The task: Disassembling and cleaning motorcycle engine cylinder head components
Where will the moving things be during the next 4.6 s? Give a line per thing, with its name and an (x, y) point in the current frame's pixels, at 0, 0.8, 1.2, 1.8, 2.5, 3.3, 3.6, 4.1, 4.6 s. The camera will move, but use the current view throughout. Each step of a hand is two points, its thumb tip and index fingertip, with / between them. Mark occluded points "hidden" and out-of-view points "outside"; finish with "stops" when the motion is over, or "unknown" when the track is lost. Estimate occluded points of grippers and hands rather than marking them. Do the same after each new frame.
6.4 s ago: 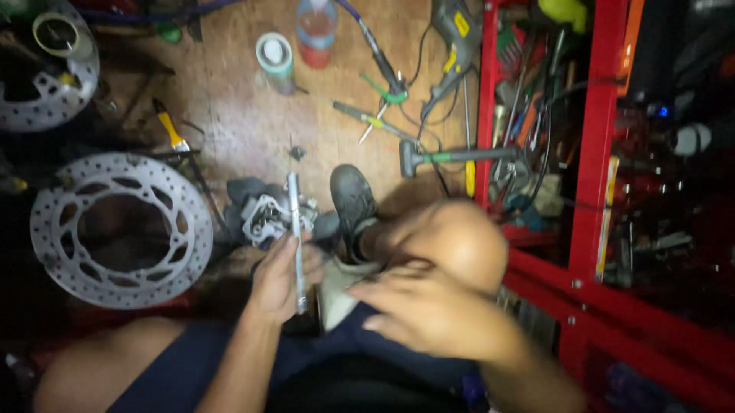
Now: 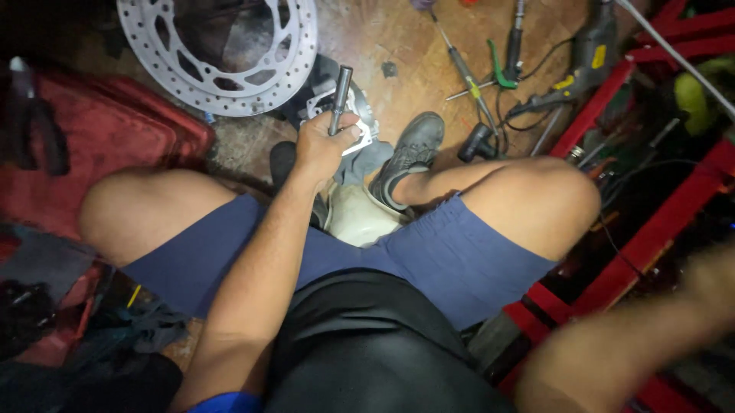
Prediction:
long metal socket wrench: (340, 100) (334, 132) (344, 193) (360, 204) (377, 149) (307, 259) (253, 295) (244, 327) (258, 327)
left hand: (358, 130)/(355, 120) (360, 149)/(353, 144) (350, 197)/(349, 198) (367, 204)/(368, 199) (397, 159)/(395, 145) (301, 291)/(286, 277) (237, 304)/(219, 282) (252, 329)/(231, 314) (255, 339)/(235, 321)
right hand: (718, 243)/(734, 222) (533, 154)/(545, 159) outside outside (520, 27)/(515, 13) (340, 242)/(342, 250) (346, 212)/(342, 212) (298, 240)/(297, 240) (344, 193)/(335, 193)

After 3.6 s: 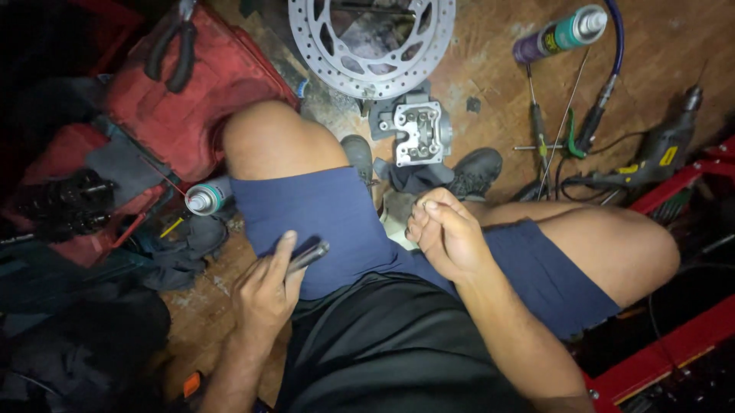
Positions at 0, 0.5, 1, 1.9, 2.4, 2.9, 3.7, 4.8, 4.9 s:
long metal socket wrench: (303, 259) (272, 291) (301, 290) (361, 267) stops
tiny metal valve part: hidden hidden hidden hidden hidden hidden (480, 148) (496, 150) (496, 151)
left hand: (299, 259)/(294, 230) (287, 294)/(268, 273) (304, 298)/(292, 274) (424, 146)/(420, 158) (422, 151)/(420, 155) (413, 150)/(411, 154) (475, 149)/(475, 141) (494, 148)/(492, 150) (493, 150)/(488, 153)
right hand: (428, 207)/(423, 207) (366, 221)/(364, 221) (412, 195)/(405, 192) (445, 171)/(441, 170) (445, 172)/(441, 172) (437, 170)/(433, 169) (487, 151)/(486, 151) (504, 151)/(500, 152) (501, 152)/(498, 153)

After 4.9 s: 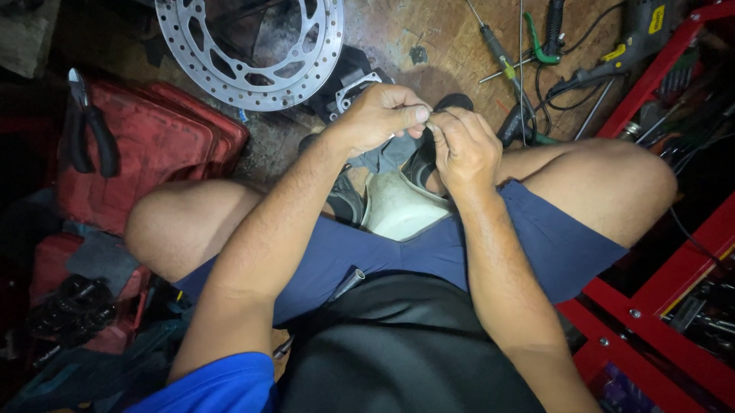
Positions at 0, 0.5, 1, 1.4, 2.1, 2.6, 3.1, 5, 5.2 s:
aluminium cylinder head: (357, 93) (357, 93) (359, 100) (357, 97) (346, 89) (395, 115) (389, 111) (376, 99) (383, 101)
black smartphone: hidden hidden hidden hidden hidden hidden outside outside (689, 340)
left hand: (428, 115)/(428, 119) (424, 117)/(417, 98) (324, 141)/(320, 114) (332, 120)/(316, 87) (331, 99)/(327, 65) (381, 136)/(388, 106) (399, 158)/(406, 137) (400, 151)/(413, 135) (405, 154)/(416, 136)
right hand: (431, 119)/(430, 120) (423, 125)/(426, 121) (375, 133)/(376, 139) (377, 127)/(378, 131) (397, 112)/(412, 105) (530, 298)/(536, 285) (550, 327)/(549, 314) unknown

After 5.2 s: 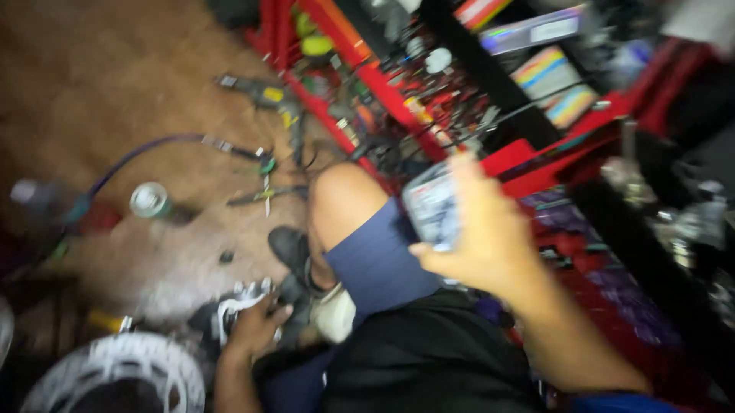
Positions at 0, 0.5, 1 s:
aluminium cylinder head: (243, 310) (249, 307) (256, 301)
black smartphone: (436, 212) (398, 249) (398, 249)
left hand: (289, 309)/(282, 290) (293, 320)/(279, 307) (289, 324)/(274, 305)
right hand: (425, 250)/(472, 153) (437, 276)/(431, 204) (439, 252)/(433, 207)

